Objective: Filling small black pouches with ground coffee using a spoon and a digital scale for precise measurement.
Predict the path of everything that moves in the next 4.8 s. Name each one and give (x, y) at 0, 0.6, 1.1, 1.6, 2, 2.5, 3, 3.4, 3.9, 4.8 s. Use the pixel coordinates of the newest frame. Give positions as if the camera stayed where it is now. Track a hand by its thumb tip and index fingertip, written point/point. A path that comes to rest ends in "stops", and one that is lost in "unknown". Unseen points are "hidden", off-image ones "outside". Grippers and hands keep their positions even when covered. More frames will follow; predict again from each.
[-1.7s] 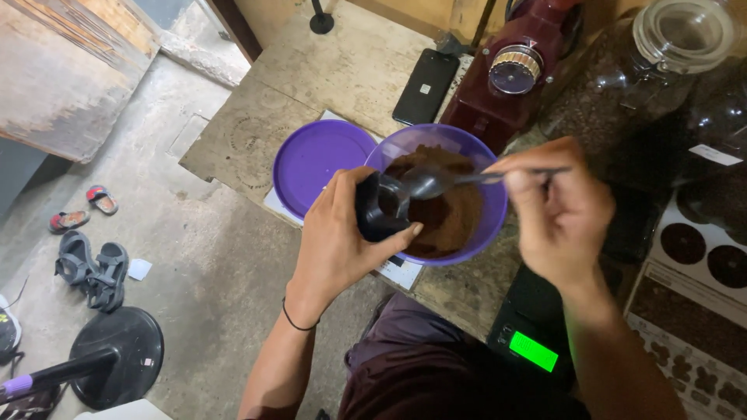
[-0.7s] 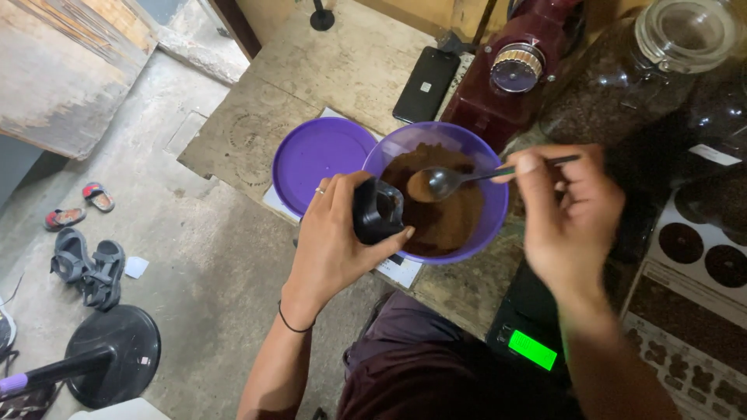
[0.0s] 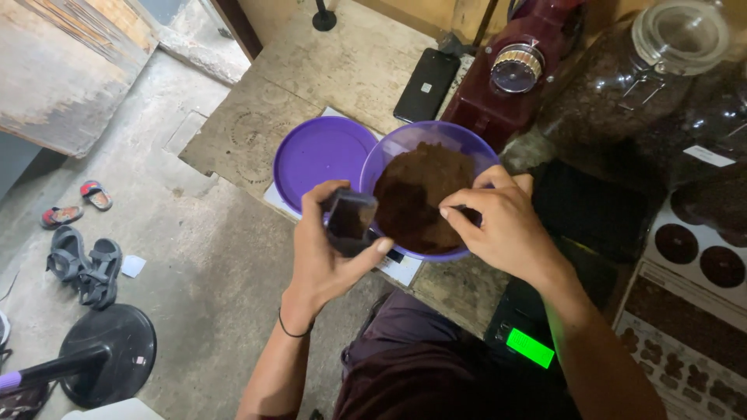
small black pouch: (349, 222) (498, 213) (634, 231) (633, 266) (615, 279) (616, 279) (608, 273) (608, 273) (579, 294) (354, 240)
dark spoon: (445, 213) (453, 210) (459, 206) (459, 206) (459, 206) (459, 206) (459, 206) (459, 206) (459, 206) (447, 208)
left hand: (392, 241)/(343, 181) (546, 230)/(509, 173) (704, 272)/(625, 183) (592, 260)/(595, 258) (582, 267)/(589, 271) (572, 266)/(588, 256) (537, 248)/(550, 228) (559, 263)/(565, 229) (642, 346)/(596, 249) (380, 254)/(364, 218)
right hand: (449, 211)/(447, 210) (571, 265)/(600, 184) (648, 270)/(643, 274) (655, 284)/(661, 280) (640, 293)/(643, 292) (642, 300)/(644, 289) (662, 304)/(634, 312) (683, 312)/(668, 295) (599, 319)/(607, 342) (471, 203)/(484, 202)

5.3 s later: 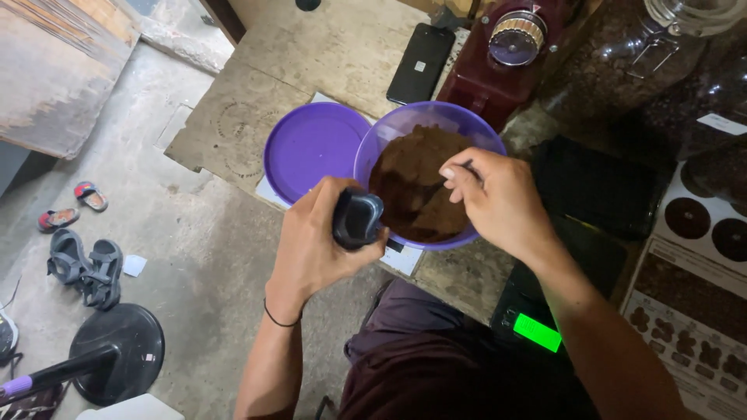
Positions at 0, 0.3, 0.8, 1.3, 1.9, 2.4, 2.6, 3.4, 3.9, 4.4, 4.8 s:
small black pouch: (357, 218) (369, 202) (376, 195) (371, 197) (362, 201) (371, 195) (374, 196) (401, 238) (584, 227) (655, 239) (622, 251)
dark spoon: (439, 187) (456, 174) (465, 154) (463, 153) (446, 175) (473, 156) (414, 185) (452, 200) stops
left hand: (388, 241)/(363, 195) (396, 228)/(366, 175) (400, 216)/(364, 178) (397, 215)/(362, 176) (392, 228)/(357, 181) (396, 216)/(361, 176) (400, 217)/(363, 180) (453, 260)/(418, 215) (664, 258)/(608, 195) (648, 242)/(649, 220) (595, 244)/(607, 246)
right hand: (452, 169)/(444, 176) (483, 155)/(472, 155) (511, 129)/(498, 136) (499, 142)/(489, 145) (469, 156)/(463, 161) (516, 134)/(510, 140) (439, 179)/(433, 182) (477, 181)/(472, 157) (620, 295)/(611, 230) (686, 260)/(689, 257) (656, 274)/(656, 267)

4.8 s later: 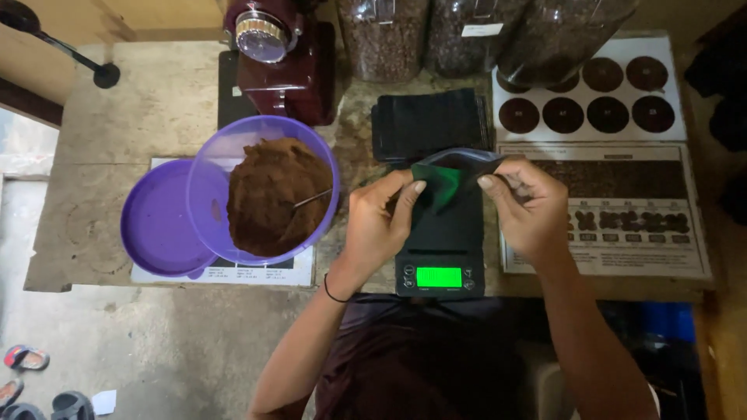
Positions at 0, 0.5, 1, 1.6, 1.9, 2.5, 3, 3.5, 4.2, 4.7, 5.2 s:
small black pouch: (449, 176) (450, 179) (451, 179) (445, 184) (393, 212) (202, 291) (189, 277) (196, 263) (206, 261) (204, 248) (207, 243)
dark spoon: (309, 199) (309, 199) (309, 199) (309, 199) (309, 199) (307, 200) (294, 191) (280, 173) (281, 176) (266, 141) (225, 216)
left hand: (416, 184)/(426, 180) (408, 186)/(417, 168) (374, 185)/(385, 166) (473, 206)/(418, 131) (452, 228)/(386, 172) (240, 291)/(207, 273) (226, 282)/(190, 254) (235, 269)/(186, 242) (241, 273)/(192, 244) (229, 248)/(183, 247) (233, 242)/(185, 241)
right hand: (489, 181)/(486, 175) (493, 179)/(484, 172) (531, 168)/(511, 180) (482, 181)/(479, 186) (424, 222)/(429, 237) (301, 214)/(318, 190) (284, 187)/(292, 179) (258, 154)/(256, 152) (258, 154)/(256, 157) (228, 104)/(238, 115) (195, 210)/(183, 215)

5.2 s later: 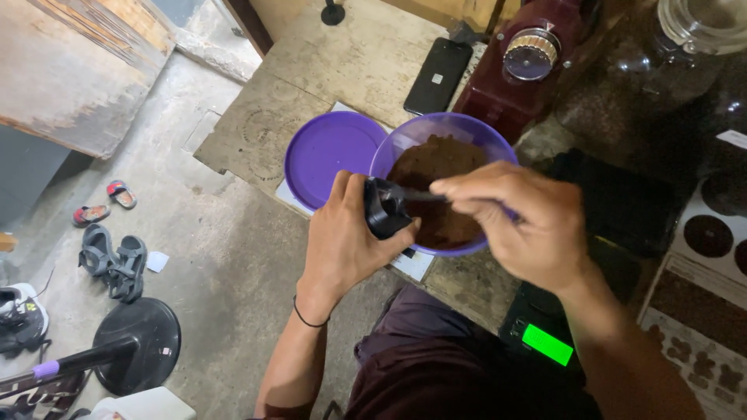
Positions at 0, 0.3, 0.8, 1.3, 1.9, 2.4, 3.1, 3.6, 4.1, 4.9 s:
small black pouch: (386, 208) (376, 208) (412, 228) (583, 255) (632, 275) (625, 265) (625, 265) (625, 265) (559, 279) (374, 241)
dark spoon: (424, 197) (463, 168) (472, 175) (472, 175) (472, 175) (472, 175) (472, 175) (472, 175) (472, 175) (464, 188)
left hand: (419, 223)/(375, 198) (415, 220)/(364, 207) (467, 248)/(428, 213) (645, 302)/(602, 214) (611, 264)/(619, 262) (586, 244)/(603, 235) (557, 232)/(571, 221) (581, 250)/(590, 217) (648, 327)/(604, 234) (404, 261)/(388, 219)
right hand: (454, 195)/(446, 194) (477, 159)/(476, 154) (495, 182)/(509, 149) (619, 277)/(622, 287) (673, 291)/(676, 289) (688, 293)/(671, 289) (703, 291)/(667, 294) (716, 303)/(708, 285) (597, 322)/(604, 337) (488, 185)/(495, 173)

